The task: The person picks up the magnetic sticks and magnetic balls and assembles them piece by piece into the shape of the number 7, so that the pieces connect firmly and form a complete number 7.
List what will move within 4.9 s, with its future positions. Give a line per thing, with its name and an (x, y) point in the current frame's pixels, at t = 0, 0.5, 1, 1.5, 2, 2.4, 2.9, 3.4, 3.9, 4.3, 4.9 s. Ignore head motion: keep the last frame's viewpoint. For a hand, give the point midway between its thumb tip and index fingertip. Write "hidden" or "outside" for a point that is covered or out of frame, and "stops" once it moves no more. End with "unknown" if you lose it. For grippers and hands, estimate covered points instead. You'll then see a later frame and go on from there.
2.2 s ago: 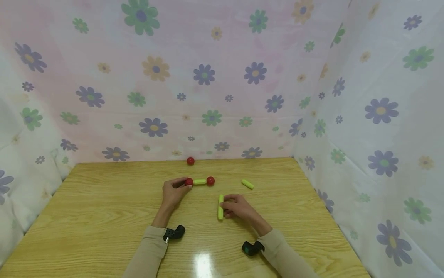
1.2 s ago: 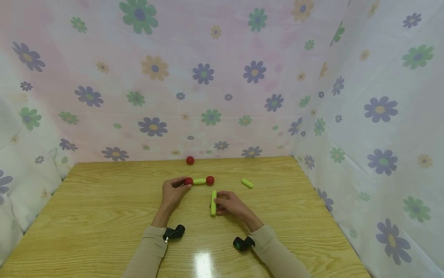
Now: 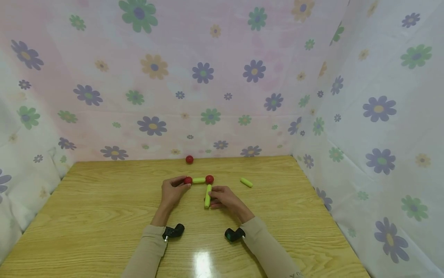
right hand: (212, 192) (213, 191) (212, 190) (212, 190) (212, 189) (213, 189) (214, 191) (214, 192) (215, 193) (218, 194) (230, 192)

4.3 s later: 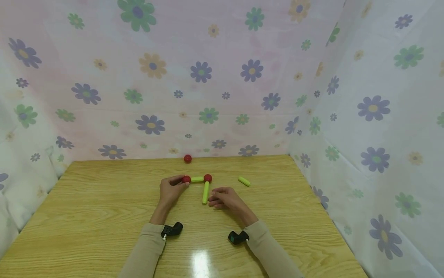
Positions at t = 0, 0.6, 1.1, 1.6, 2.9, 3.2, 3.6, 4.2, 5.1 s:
short yellow-green magnetic stick: (244, 181) (244, 181) (244, 181) (243, 181) (243, 180) (243, 181) (244, 180) (245, 181) (222, 200)
right hand: (216, 193) (228, 190) (244, 184) (253, 179) (249, 180) (248, 181) (249, 181) (250, 183) (226, 201)

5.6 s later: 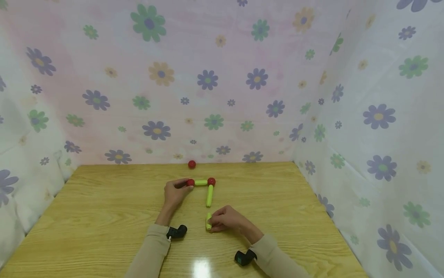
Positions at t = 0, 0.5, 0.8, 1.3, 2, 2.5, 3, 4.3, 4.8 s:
long yellow-green magnetic stick: (210, 195) (210, 195) (210, 195) (210, 195) (210, 195) (209, 195) (209, 194) (218, 191) (219, 191)
short yellow-green magnetic stick: (209, 222) (208, 218) (207, 216) (207, 213) (207, 212) (205, 212) (205, 211) (215, 208) (217, 207)
magnetic stick with two red balls attached: (201, 182) (201, 182) (201, 182) (201, 183) (202, 182) (202, 182) (202, 181) (210, 179) (211, 178)
left hand: (195, 183) (195, 183) (195, 183) (195, 183) (195, 183) (195, 182) (195, 182) (188, 176) (186, 169)
right hand: (213, 224) (211, 221) (210, 219) (211, 216) (210, 215) (208, 212) (208, 209) (218, 205) (221, 205)

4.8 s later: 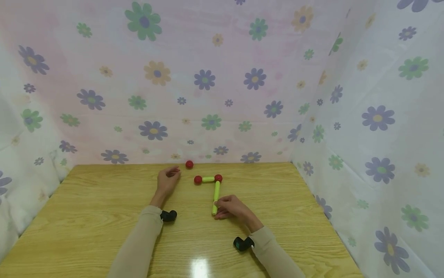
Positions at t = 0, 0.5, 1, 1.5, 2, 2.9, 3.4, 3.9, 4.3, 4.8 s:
red magnetic ball: (189, 164) (189, 164) (189, 164) (189, 167) (186, 169) (185, 179) (180, 184) (179, 186) (183, 190) (194, 201)
left hand: (183, 169) (188, 164) (194, 163) (192, 167) (191, 168) (188, 177) (185, 184) (184, 186) (188, 190) (199, 200)

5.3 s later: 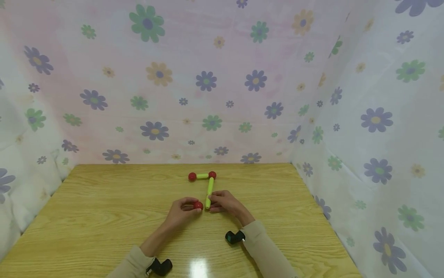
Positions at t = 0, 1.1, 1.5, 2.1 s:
left hand: (203, 206) (209, 212) stops

